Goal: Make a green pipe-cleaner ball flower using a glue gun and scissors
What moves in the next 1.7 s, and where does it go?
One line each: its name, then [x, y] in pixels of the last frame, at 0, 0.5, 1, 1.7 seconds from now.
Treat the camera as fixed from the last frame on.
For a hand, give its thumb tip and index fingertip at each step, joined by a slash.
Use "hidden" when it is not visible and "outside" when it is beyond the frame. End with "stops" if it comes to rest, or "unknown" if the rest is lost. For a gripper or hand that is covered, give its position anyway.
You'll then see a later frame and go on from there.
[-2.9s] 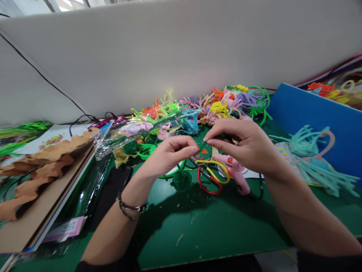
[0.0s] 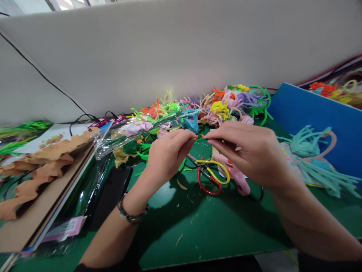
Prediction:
green pipe-cleaner ball flower with stem: hidden [181, 175] [155, 174] [185, 180]
left hand: [194, 139]/[194, 142] [200, 145]/[200, 151] [170, 148]/[171, 156] [197, 149]/[191, 159]
right hand: [210, 141]/[204, 144] [208, 135]/[207, 140] [205, 148]/[197, 150] [208, 143]/[199, 145]

